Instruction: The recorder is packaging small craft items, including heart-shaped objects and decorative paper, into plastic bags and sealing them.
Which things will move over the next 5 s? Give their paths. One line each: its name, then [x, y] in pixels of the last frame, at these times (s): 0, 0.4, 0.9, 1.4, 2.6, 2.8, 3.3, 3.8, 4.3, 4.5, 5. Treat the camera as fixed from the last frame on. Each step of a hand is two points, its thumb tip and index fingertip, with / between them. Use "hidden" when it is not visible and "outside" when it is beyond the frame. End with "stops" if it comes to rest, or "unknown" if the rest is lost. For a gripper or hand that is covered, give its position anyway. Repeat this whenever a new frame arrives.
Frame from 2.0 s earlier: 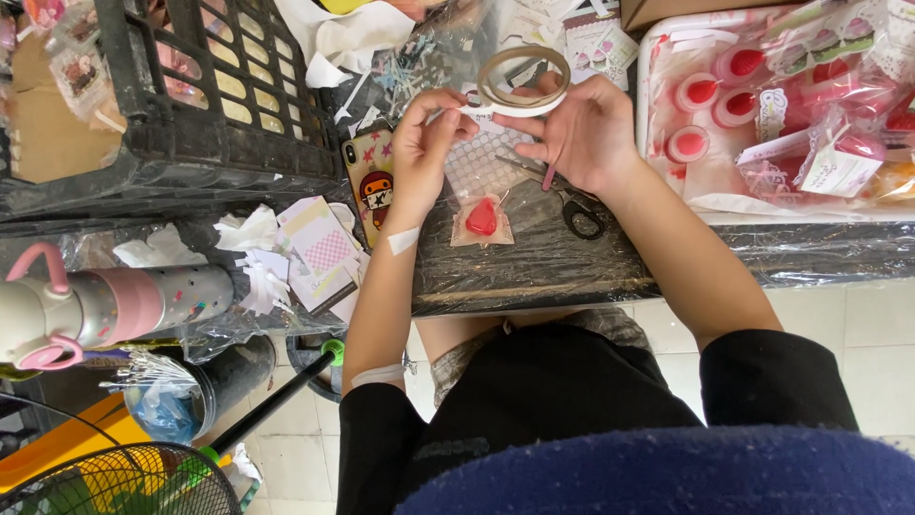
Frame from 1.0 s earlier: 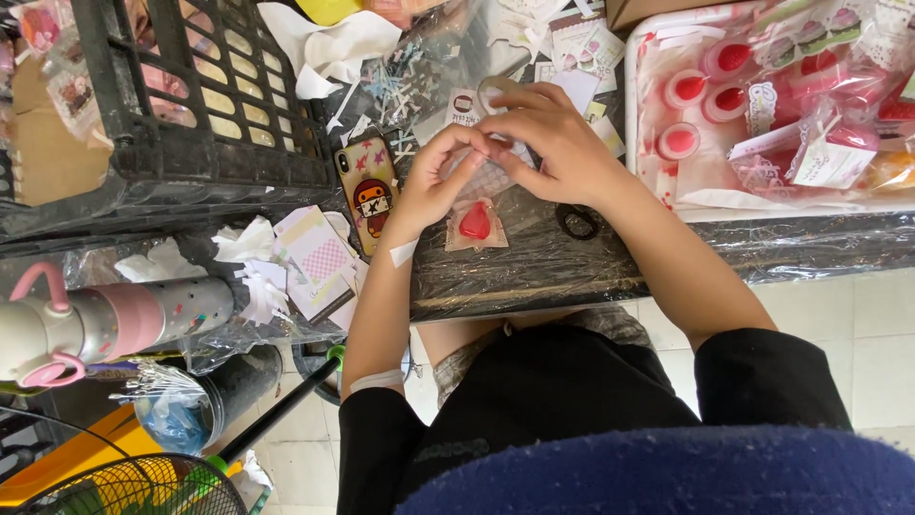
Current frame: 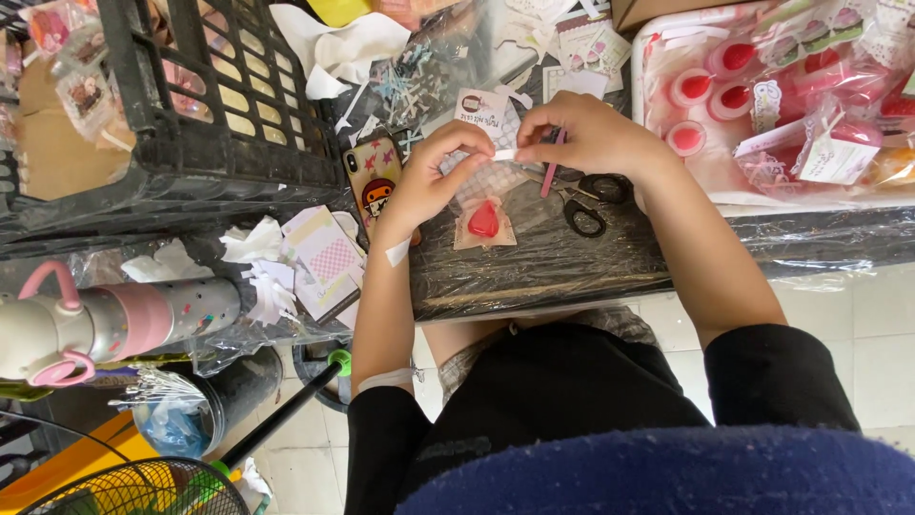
roll of white double-sided tape: [549, 119] [563, 125] [554, 138] [554, 138] [564, 146] [564, 153] [563, 168] [562, 182] stops
small clear bag with red heart: [483, 219] [483, 219] [486, 214] [486, 213] [485, 210] [485, 207] [487, 204] [481, 196] stops
left hand: [483, 159]/[486, 152] [440, 189]/[434, 174] [449, 179]/[457, 178] [449, 179]/[456, 178] [457, 182]/[457, 181] [458, 179]/[457, 177] [459, 172]/[455, 167] [449, 165]/[446, 158] stops
right hand: [520, 161]/[522, 148] [495, 163]/[501, 158] [488, 179]/[498, 174] [486, 177]/[494, 172] [495, 179]/[507, 171] [504, 174]/[514, 169] [509, 172]/[517, 165] [517, 165]/[531, 159] [518, 177]/[528, 167] stops

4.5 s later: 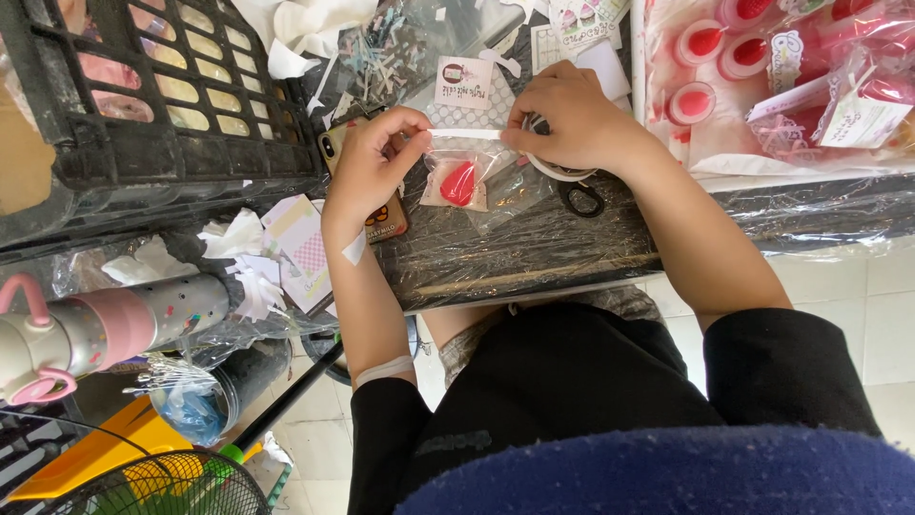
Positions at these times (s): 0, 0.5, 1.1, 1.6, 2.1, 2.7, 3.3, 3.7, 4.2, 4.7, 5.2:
roll of white double-sided tape: [558, 149] [560, 149] [560, 148] [561, 146] [560, 148] [530, 170] [530, 170] [535, 160] [526, 139] [537, 144] [549, 127]
small clear bag with red heart: [459, 175] [456, 172] [457, 171] [455, 166] [456, 164] [459, 160] [462, 156] [467, 148] [447, 103] [456, 137] [469, 128]
left hand: [428, 137]/[428, 132] [429, 135]/[426, 127] [426, 133]/[425, 130] [432, 131]/[434, 128] [447, 132]/[441, 109] [445, 124]/[454, 121] [452, 125]/[449, 119] [446, 120]/[445, 113] [428, 115]/[426, 110] [461, 150]/[464, 137] [444, 124]/[446, 91]
right hand: [508, 144]/[520, 134] [507, 147]/[521, 137] [506, 137]/[522, 136] [508, 138]/[523, 134] [510, 136]/[526, 131] [503, 132]/[512, 101] [502, 127]/[507, 113] [495, 110]/[495, 84] [502, 98]/[500, 71] [522, 101]/[515, 73] [520, 105]/[526, 90]

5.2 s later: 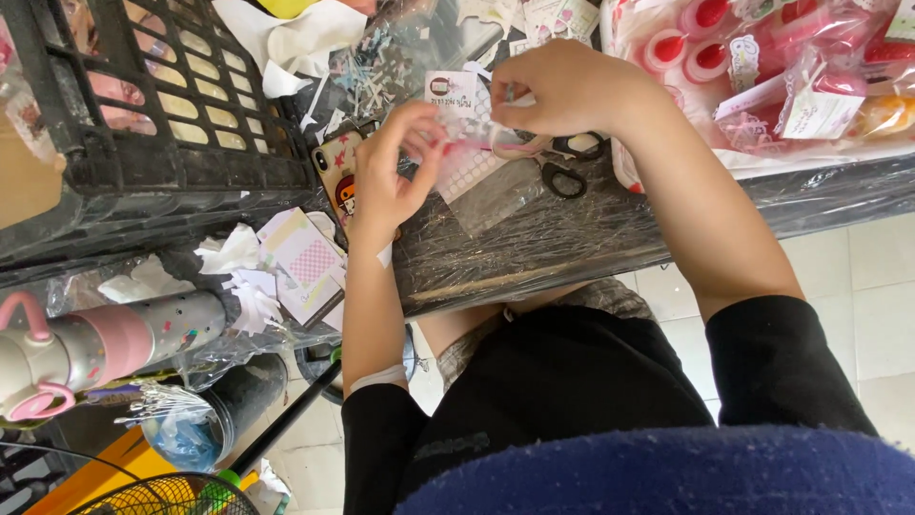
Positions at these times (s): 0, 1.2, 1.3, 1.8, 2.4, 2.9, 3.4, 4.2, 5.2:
roll of white double-sided tape: [519, 132] [467, 61] [458, 95] stops
small clear bag with red heart: [450, 140] [454, 175] [455, 179] [449, 200] [446, 212] [446, 213] [442, 216] [430, 223] [421, 223]
black-handled scissors: [553, 159] [553, 159] [553, 159] [538, 159] [548, 142] [549, 133] [544, 156] [519, 177] [528, 170]
left hand: [427, 138]/[427, 107] [463, 162]/[453, 153] [467, 160]/[459, 151] [468, 176]/[466, 165] [464, 189]/[467, 169] [462, 190]/[465, 173] [462, 193]/[464, 185] [449, 199]/[459, 185] [449, 196]/[449, 197]
right hand: [497, 117]/[503, 104] [528, 108]/[505, 68] [564, 136]/[555, 107] [573, 185]/[559, 123] [580, 174]/[575, 119] [590, 144]/[569, 107] [593, 137]/[566, 119] [587, 142]/[555, 127] [564, 196]/[566, 161]

